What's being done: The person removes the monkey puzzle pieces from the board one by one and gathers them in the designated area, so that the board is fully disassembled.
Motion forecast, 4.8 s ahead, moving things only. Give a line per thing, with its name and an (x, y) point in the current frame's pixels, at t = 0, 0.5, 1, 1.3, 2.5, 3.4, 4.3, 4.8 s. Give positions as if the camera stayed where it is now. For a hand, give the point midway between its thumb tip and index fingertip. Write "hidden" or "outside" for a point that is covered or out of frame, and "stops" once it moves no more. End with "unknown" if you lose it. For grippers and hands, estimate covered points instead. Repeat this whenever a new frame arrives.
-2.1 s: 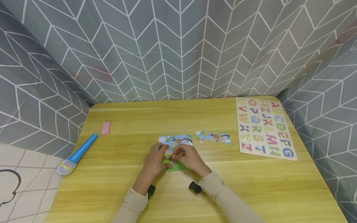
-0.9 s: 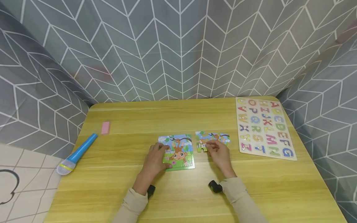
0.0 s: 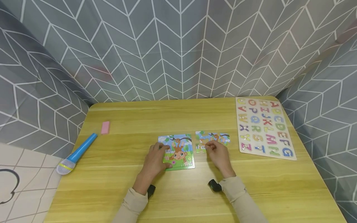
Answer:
right hand: (204, 147) (202, 147) (187, 151) (186, 152) (185, 153) stops

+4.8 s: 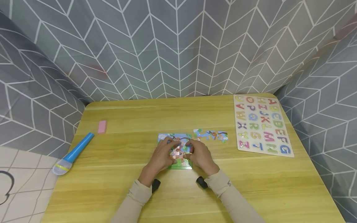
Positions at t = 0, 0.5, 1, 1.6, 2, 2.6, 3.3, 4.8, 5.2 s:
jigsaw piece with monkey face: (176, 152) (177, 151) (177, 151) (178, 151) (179, 150) (195, 152) (211, 150) hidden (211, 146)
left hand: (177, 153) (178, 152) (177, 151) (177, 151) (177, 151) (177, 154) (177, 155) (169, 156) (167, 157)
right hand: (182, 153) (176, 151) (176, 151) (177, 151) (178, 148) (195, 148) (211, 145) (199, 145) (186, 151)

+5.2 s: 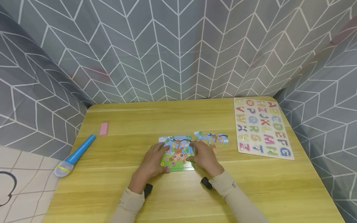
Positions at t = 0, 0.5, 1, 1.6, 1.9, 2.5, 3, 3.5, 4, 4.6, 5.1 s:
jigsaw piece with monkey ear and leaves: (187, 152) (187, 152) (186, 153) (185, 153) (185, 153) (189, 149) (215, 148) (225, 149) stops
right hand: (187, 153) (185, 155) (185, 155) (185, 157) (185, 157) (189, 150) (217, 145) (228, 147) (227, 147) (216, 146) (191, 152)

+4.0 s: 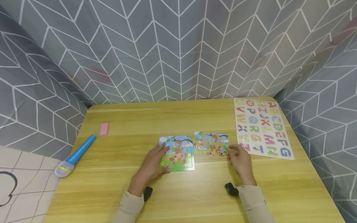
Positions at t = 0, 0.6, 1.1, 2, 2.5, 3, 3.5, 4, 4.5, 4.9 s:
green corner jigsaw piece with flowers: (165, 164) (165, 164) (165, 164) (165, 164) (165, 164) (165, 164) (165, 164) (167, 163) (167, 162) (172, 161)
green edge jigsaw piece: (177, 166) (177, 166) (177, 166) (177, 166) (177, 166) (177, 166) (177, 163) (177, 162) (178, 161) (189, 159)
left hand: (167, 159) (166, 159) (168, 162) (170, 162) (169, 159) (169, 161) (169, 161) (169, 161) (169, 163) (177, 159)
right hand: (227, 148) (217, 146) (191, 153) (176, 161) (176, 161) (176, 161) (176, 162) (177, 162) (180, 160) (191, 156)

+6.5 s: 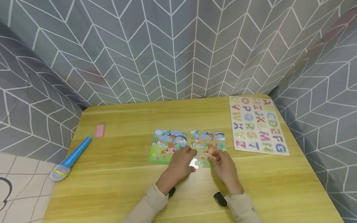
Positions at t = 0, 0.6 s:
left hand: (194, 162) (162, 155)
right hand: (209, 157) (177, 157)

